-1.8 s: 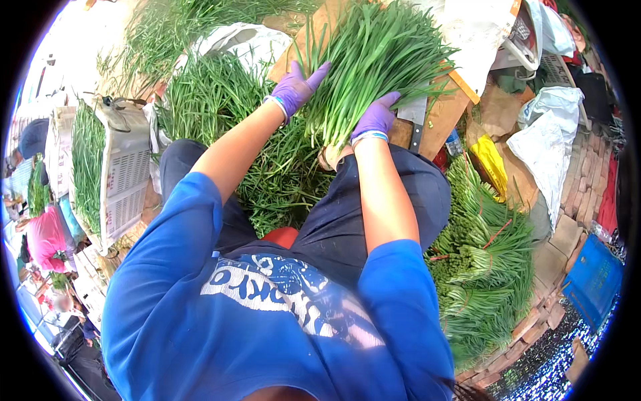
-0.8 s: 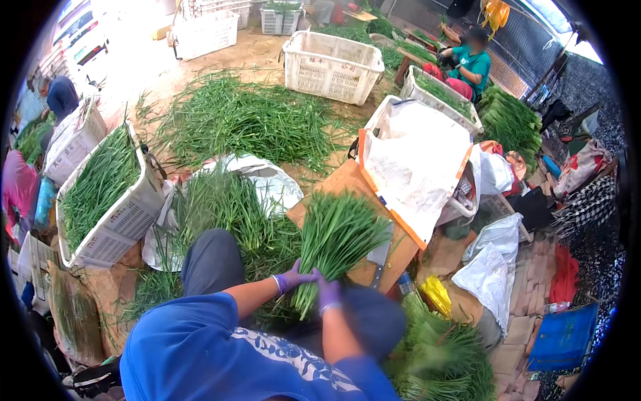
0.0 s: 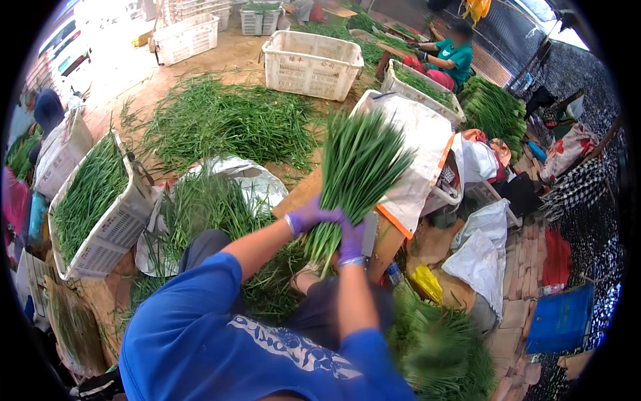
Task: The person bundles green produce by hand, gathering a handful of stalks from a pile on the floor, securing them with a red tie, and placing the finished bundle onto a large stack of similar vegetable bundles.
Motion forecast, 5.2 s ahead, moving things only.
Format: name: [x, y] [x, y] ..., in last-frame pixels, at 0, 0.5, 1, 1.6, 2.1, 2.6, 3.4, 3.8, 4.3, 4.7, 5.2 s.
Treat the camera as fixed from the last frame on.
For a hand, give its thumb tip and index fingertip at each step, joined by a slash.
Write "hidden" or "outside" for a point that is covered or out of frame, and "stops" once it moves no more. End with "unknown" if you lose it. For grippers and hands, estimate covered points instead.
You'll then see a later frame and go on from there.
bunch of green chives: [349, 182] [358, 213] [359, 205] [344, 214] [341, 211] [345, 211] [334, 224] stops
left hand: [340, 221]/[341, 195] [328, 250]/[340, 226] [335, 212]/[342, 209] [338, 221]/[327, 221] [303, 217]/[313, 208] [321, 249]/[322, 244] [265, 314]/[263, 309] [246, 292]/[247, 283] [250, 263]/[250, 257] [270, 316]/[267, 307] [253, 330]/[253, 326]
right hand: [334, 215]/[348, 202] [339, 240]/[354, 218] [335, 237]/[350, 216] [335, 228]/[334, 225] [321, 225]/[357, 237] [320, 223]/[356, 236] [328, 347]/[352, 329] outside outside outside [325, 397]/[329, 390]

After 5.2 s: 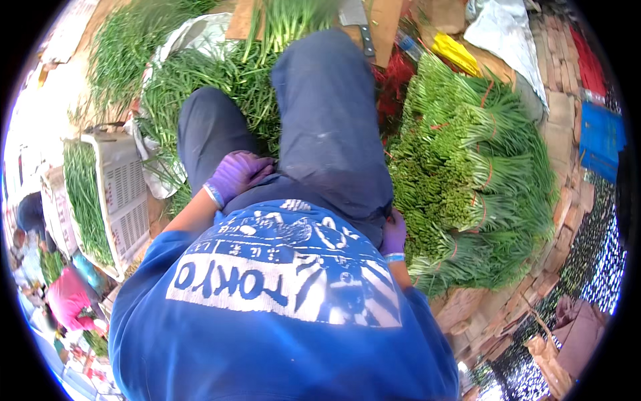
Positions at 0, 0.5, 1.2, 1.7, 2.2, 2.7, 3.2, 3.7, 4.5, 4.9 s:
red tie: hidden hidden hidden [381, 88] [369, 107] [368, 144] [359, 167] [250, 127] [268, 46] [338, 70]
left hand: [269, 170]/[269, 166] [210, 140]/[211, 138] [234, 153]/[240, 153] [231, 168]/[234, 168] [234, 165]/[236, 171] [241, 116]/[252, 105] [291, 150]/[288, 143] [217, 113]/[214, 117] [251, 28]/[248, 31] [262, 22]/[258, 26]
right hand: [388, 218]/[389, 207] [375, 95]/[382, 95] [352, 131]/[350, 134] [373, 95]/[379, 91] [344, 133]/[346, 137] [369, 146]/[357, 143] [296, 152]/[299, 146] [269, 134]/[267, 138] [338, 79]/[337, 80] [350, 71]/[354, 75]

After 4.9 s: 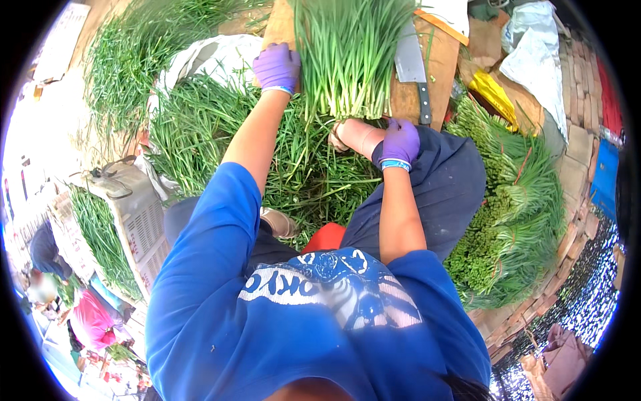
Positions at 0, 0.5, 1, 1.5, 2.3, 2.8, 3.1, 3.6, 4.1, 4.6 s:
bunch of green chives: [349, 48] [349, 48] [349, 48] [357, 33] [350, 40] [345, 48] [350, 49] [357, 54] stops
red tie: [383, 120] [397, 70] [303, 75] hidden hidden hidden hidden [393, 80] [402, 78] [396, 83]
left hand: [292, 53]/[286, 56] [286, 33]/[277, 38] [292, 75]/[293, 75] [333, 77]/[333, 62] [290, 106]/[298, 105] [282, 126]/[304, 122] [324, 113]/[318, 101] [269, 70]/[262, 57] [281, 55]/[275, 55] [292, 61]/[290, 65]
right hand: [395, 120]/[396, 123] [410, 70]/[411, 70] [399, 51]/[389, 46] [343, 61]/[319, 34] [348, 63]/[322, 34] [345, 58]/[325, 32] [344, 59]/[326, 36] [416, 89]/[417, 72] [417, 83]/[416, 75] [398, 77]/[403, 60]

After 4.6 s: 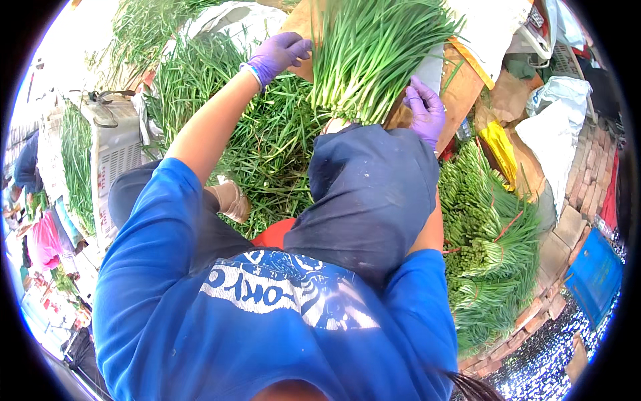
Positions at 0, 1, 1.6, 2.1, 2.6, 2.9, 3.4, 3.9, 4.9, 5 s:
bunch of green chives: [373, 55] [380, 28] [369, 28] stops
red tie: [405, 98] [360, 70] [343, 50] [344, 50] [346, 52] [348, 53] stops
left hand: [310, 45]/[307, 50] [343, 65]/[342, 62] [337, 47]/[347, 47] [334, 48]/[345, 47] [345, 55]/[352, 52] [352, 57]/[353, 54] [350, 56]/[350, 56] [351, 59]/[348, 58] [352, 61]/[351, 57] [350, 61]/[350, 51]
right hand: [409, 92]/[420, 78] [381, 77]/[372, 67] [356, 55]/[362, 60] stops

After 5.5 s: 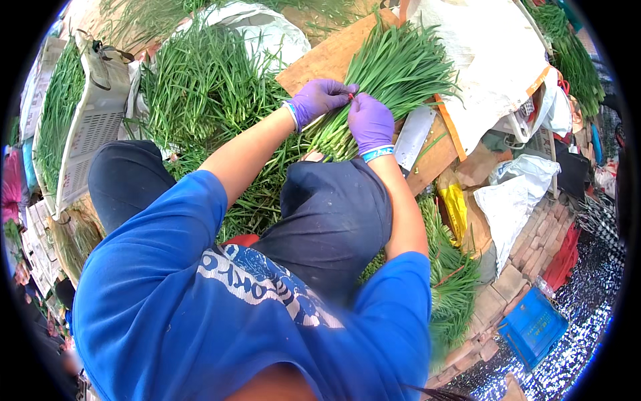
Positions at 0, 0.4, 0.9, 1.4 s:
right hand: [355, 99]/[359, 105] [356, 100]/[359, 105] [345, 106]/[408, 100] [345, 105]/[396, 90]

